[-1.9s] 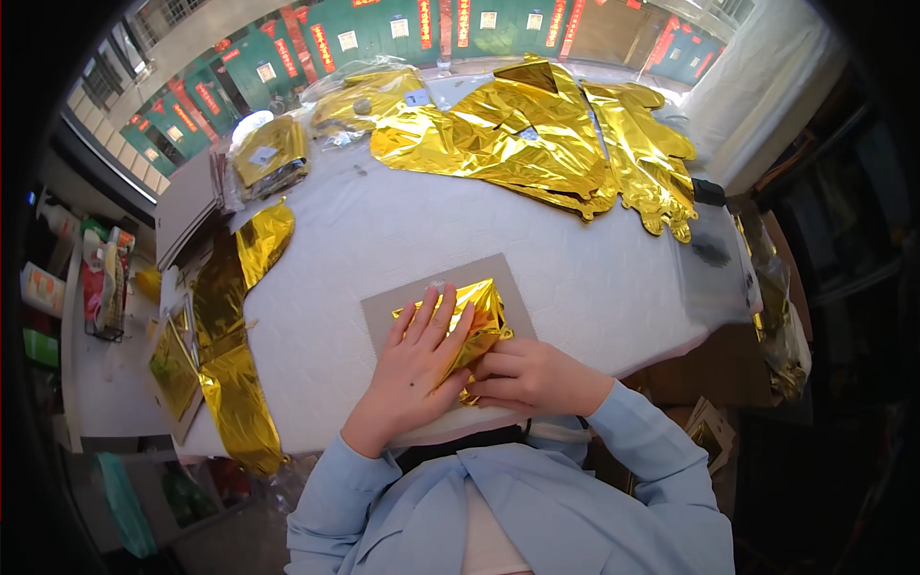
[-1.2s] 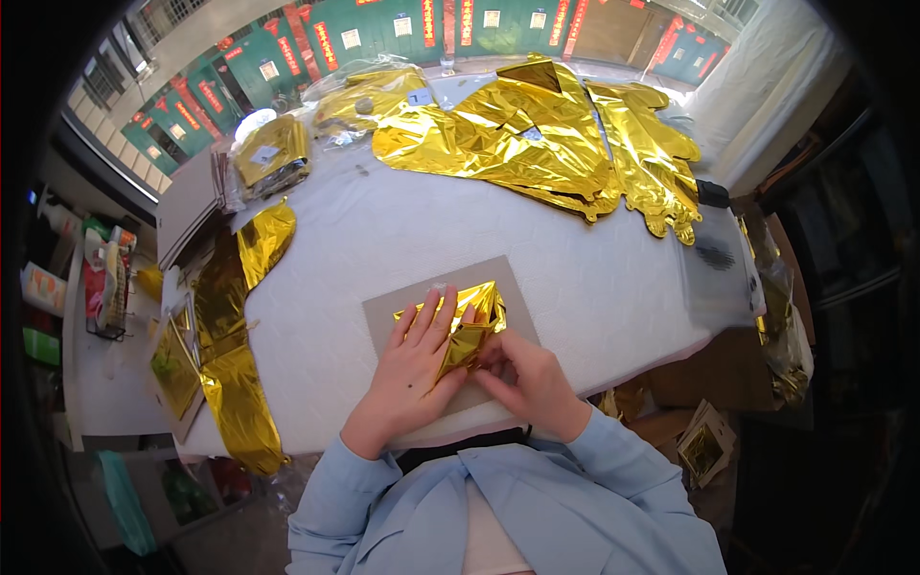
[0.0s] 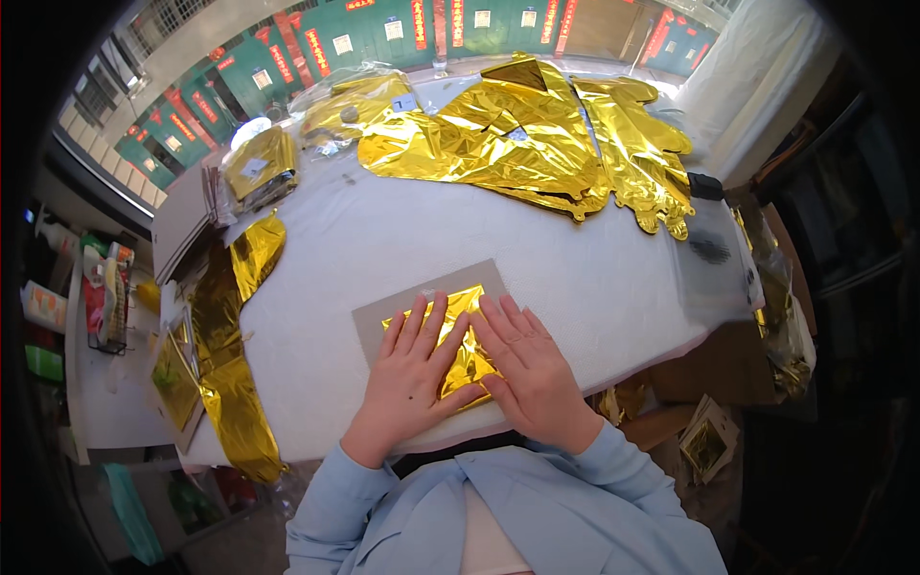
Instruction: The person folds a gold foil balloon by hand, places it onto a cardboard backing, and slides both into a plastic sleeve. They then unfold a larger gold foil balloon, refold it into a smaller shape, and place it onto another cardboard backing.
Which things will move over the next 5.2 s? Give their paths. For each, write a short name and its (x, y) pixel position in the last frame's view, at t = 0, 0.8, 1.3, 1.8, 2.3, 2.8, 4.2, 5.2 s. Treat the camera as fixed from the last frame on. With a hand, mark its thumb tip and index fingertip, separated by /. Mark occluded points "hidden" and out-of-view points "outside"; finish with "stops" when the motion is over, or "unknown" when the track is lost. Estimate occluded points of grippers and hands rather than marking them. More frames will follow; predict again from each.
folded gold foil balloon: (447, 349) (437, 356) (432, 370) (434, 370) (412, 376) (437, 435) (450, 439) (449, 437)
cardboard backing card: (441, 342) (441, 342) (440, 367) (440, 370) (409, 378) (427, 433) stops
clear plastic sleeve: (712, 260) (712, 260) (712, 260) (713, 261) (566, 284) (480, 322) stops
clear plastic sleeve: hidden hidden hidden hidden (572, 269) (520, 272) stops
left hand: (481, 386)/(462, 313) (459, 427)/(420, 351) (460, 422)/(435, 368) (443, 422)/(441, 363) (418, 429)/(418, 372) (428, 473)/(442, 436) (431, 488)/(463, 448) (427, 487)/(460, 447)
right hand: (499, 366)/(483, 315) (462, 388)/(461, 330) (497, 387)/(496, 332) (693, 282)/(700, 279) (560, 328)/(554, 310) (515, 363)/(502, 333) (496, 370)/(492, 351) (504, 371)/(483, 359)

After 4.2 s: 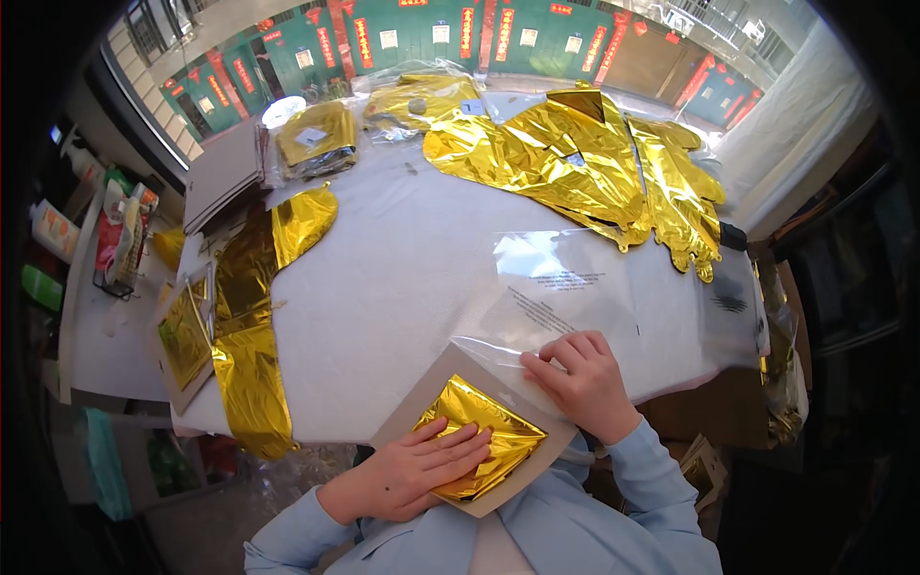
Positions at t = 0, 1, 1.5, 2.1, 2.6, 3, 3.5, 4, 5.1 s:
folded gold foil balloon: (476, 438) (477, 436) (476, 432) (480, 427) (481, 426) (478, 423) (480, 412) (490, 397) (522, 351)
cardboard backing card: (473, 430) (477, 428) (477, 425) (481, 421) (480, 420) (478, 416) (482, 405) (495, 386) (532, 344)
clear plastic sleeve: (535, 323) (530, 325) (534, 337) (528, 336) (544, 342) (551, 343) (546, 348) (538, 349) (538, 341)
left hand: (450, 486)/(488, 448) (448, 484)/(487, 446) (456, 483)/(490, 443) (465, 478)/(494, 434) (462, 473)/(498, 434) (462, 473)/(499, 434) (460, 461)/(506, 427) (452, 460)/(492, 452) (497, 430)/(504, 421)
right hand: (530, 377)/(530, 358) (536, 379)/(520, 364) (544, 398)/(521, 393) (569, 408)/(569, 401) (522, 390)/(517, 358) (519, 395)/(515, 380) (514, 407)/(513, 393) (541, 374)/(524, 343) unknown

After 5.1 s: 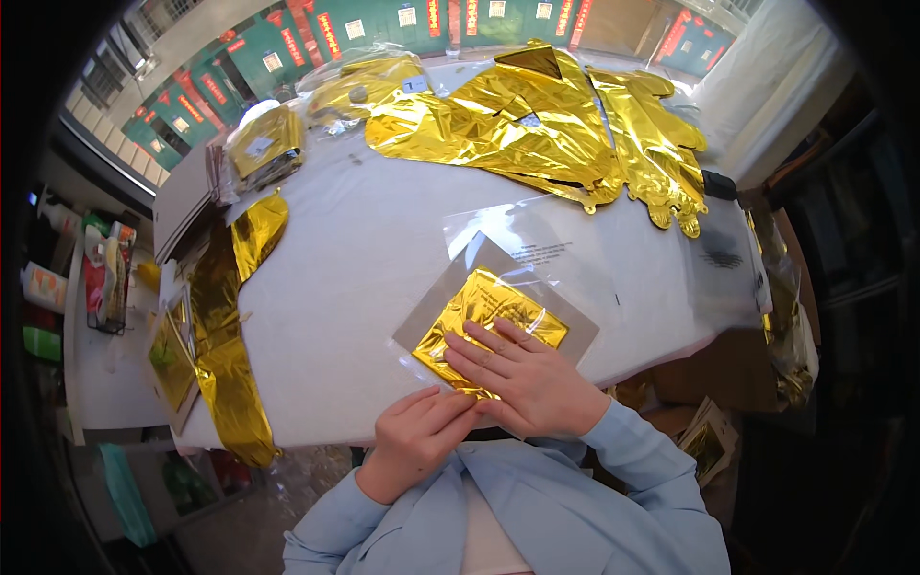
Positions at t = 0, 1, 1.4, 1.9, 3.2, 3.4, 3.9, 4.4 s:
folded gold foil balloon: (489, 333) (489, 323) (499, 313) (451, 326) stops
cardboard backing card: (493, 326) (493, 319) (501, 309) (451, 326) (443, 324) stops
clear plastic sleeve: (494, 325) (493, 319) (499, 310) (450, 328) stops
left hand: (470, 419)/(476, 410) (462, 436)/(459, 409) (468, 438)/(466, 404) (445, 437)/(448, 415) (463, 384)/(453, 376) unknown

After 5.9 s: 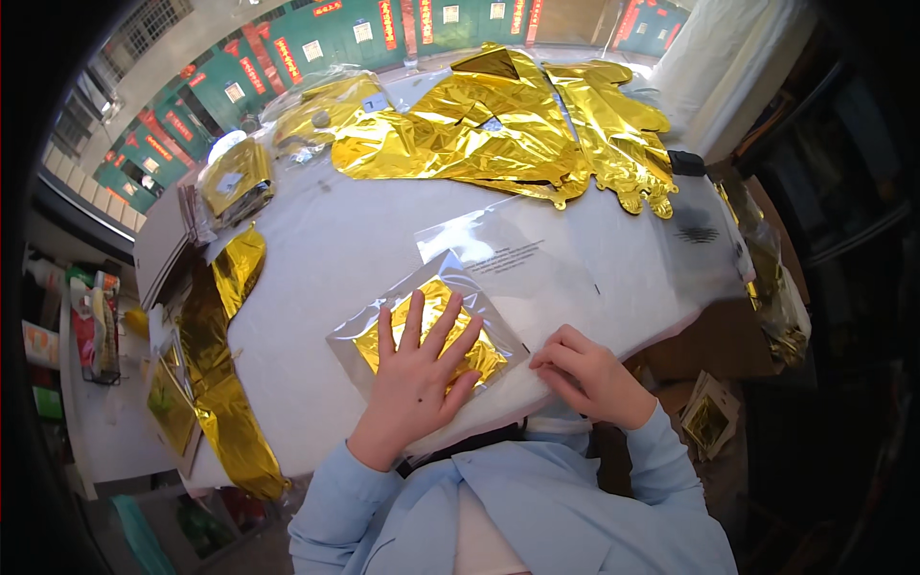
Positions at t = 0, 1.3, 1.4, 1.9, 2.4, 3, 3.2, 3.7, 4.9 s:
folded gold foil balloon: hidden hidden hidden hidden (427, 339) (431, 350) (435, 349) (431, 348) (445, 371)
cardboard backing card: hidden hidden hidden hidden (427, 335) (427, 343) (432, 342) (428, 341) (442, 365)
clear plastic sleeve: (428, 338) (427, 338) (427, 338) (427, 337) (427, 336) (427, 344) (432, 342) (428, 341) (442, 365)
thin adhesive liner strip: (526, 358) (525, 362) (525, 365) (501, 435) hidden hidden hidden hidden hidden
right hand: (546, 379)/(543, 373) (541, 378)/(543, 368) (541, 378)/(543, 370) (544, 455)/(543, 451) (568, 385)/(563, 364) (473, 323)/(473, 291) (480, 316)/(480, 287) (590, 415)/(587, 427) (528, 393)/(534, 393)

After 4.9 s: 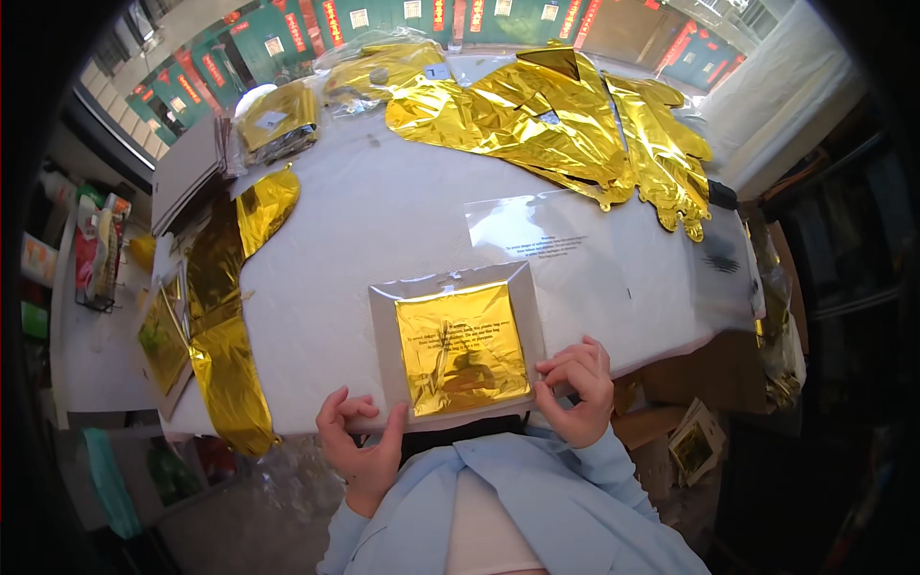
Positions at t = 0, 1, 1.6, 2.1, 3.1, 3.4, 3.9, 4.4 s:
folded gold foil balloon: (461, 349) (360, 396) (183, 339) stops
cardboard backing card: (459, 344) (363, 382) (180, 341) stops
clear plastic sleeve: (459, 344) (363, 382) (180, 341) stops
left hand: (397, 415)/(351, 390) (290, 444)/(276, 409) (169, 413)/(169, 408) (164, 382)/(138, 396) (466, 462)/(489, 447) (379, 409)/(373, 392) (333, 397)/(318, 375) (351, 418)/(332, 395)
right hand: (544, 384)/(551, 385) (571, 384)/(575, 330) (604, 364)/(570, 434) (597, 374)/(603, 352) (506, 479)/(480, 478) (667, 345)/(655, 361) (618, 335)/(602, 350) (574, 354)/(576, 328)

